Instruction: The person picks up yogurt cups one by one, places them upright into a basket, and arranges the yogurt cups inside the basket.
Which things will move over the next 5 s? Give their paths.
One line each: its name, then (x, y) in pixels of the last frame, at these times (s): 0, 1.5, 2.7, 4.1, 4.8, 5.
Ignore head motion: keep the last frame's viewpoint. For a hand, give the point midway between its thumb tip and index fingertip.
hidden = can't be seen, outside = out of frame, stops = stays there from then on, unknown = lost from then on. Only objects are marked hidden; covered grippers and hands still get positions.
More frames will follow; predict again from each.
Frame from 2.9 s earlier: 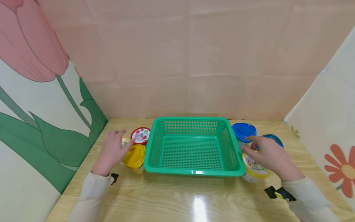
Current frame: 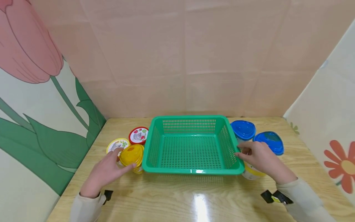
yogurt cup with yellow triangular lid: (133, 158) (133, 158) (129, 157) (129, 142) (131, 137) (132, 134)
left hand: (136, 157) (138, 156) (132, 154) (132, 140) (132, 134) (134, 133)

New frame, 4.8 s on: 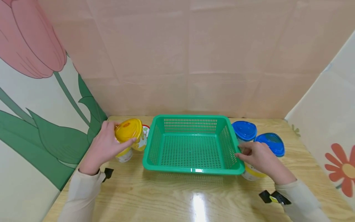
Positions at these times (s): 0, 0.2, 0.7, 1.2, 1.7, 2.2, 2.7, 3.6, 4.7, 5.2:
yogurt cup with yellow triangular lid: (131, 134) (133, 132) (138, 129) (142, 126) (146, 126) (151, 123) (157, 124) (163, 127) stops
left hand: (133, 132) (135, 131) (140, 127) (144, 124) (149, 123) (154, 121) (160, 121) (167, 124) stops

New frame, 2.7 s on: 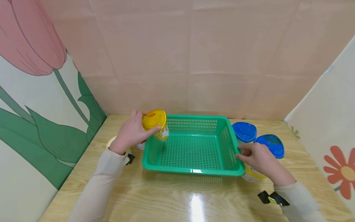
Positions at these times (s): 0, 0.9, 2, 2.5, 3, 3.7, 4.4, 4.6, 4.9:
yogurt cup with yellow triangular lid: (156, 124) (163, 127) (164, 126) (163, 127) (164, 129) (166, 129) stops
left hand: (160, 121) (167, 124) (167, 124) (167, 125) (167, 126) (168, 127) stops

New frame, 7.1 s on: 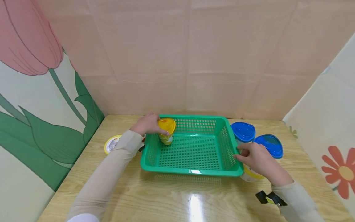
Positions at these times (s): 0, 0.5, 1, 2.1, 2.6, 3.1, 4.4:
left hand: (170, 128) (170, 127) (171, 128) (170, 126) (166, 125) (156, 128) (124, 143)

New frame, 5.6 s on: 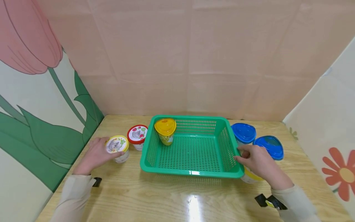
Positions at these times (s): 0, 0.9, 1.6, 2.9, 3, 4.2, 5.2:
white yogurt cup with yellow-rimmed koala lid: (119, 148) (119, 149) (119, 148) (119, 148) (119, 148) (122, 143) (128, 139)
left hand: (123, 147) (124, 148) (123, 147) (123, 146) (123, 147) (126, 141) (133, 138)

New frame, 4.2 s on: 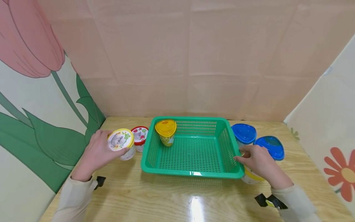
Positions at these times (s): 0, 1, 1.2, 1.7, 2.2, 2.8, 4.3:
white yogurt cup with yellow-rimmed koala lid: (123, 144) (129, 139) (130, 139) (131, 138) (135, 136) (140, 135) (153, 138)
left hand: (127, 142) (134, 139) (134, 138) (136, 136) (140, 134) (145, 133) (159, 137)

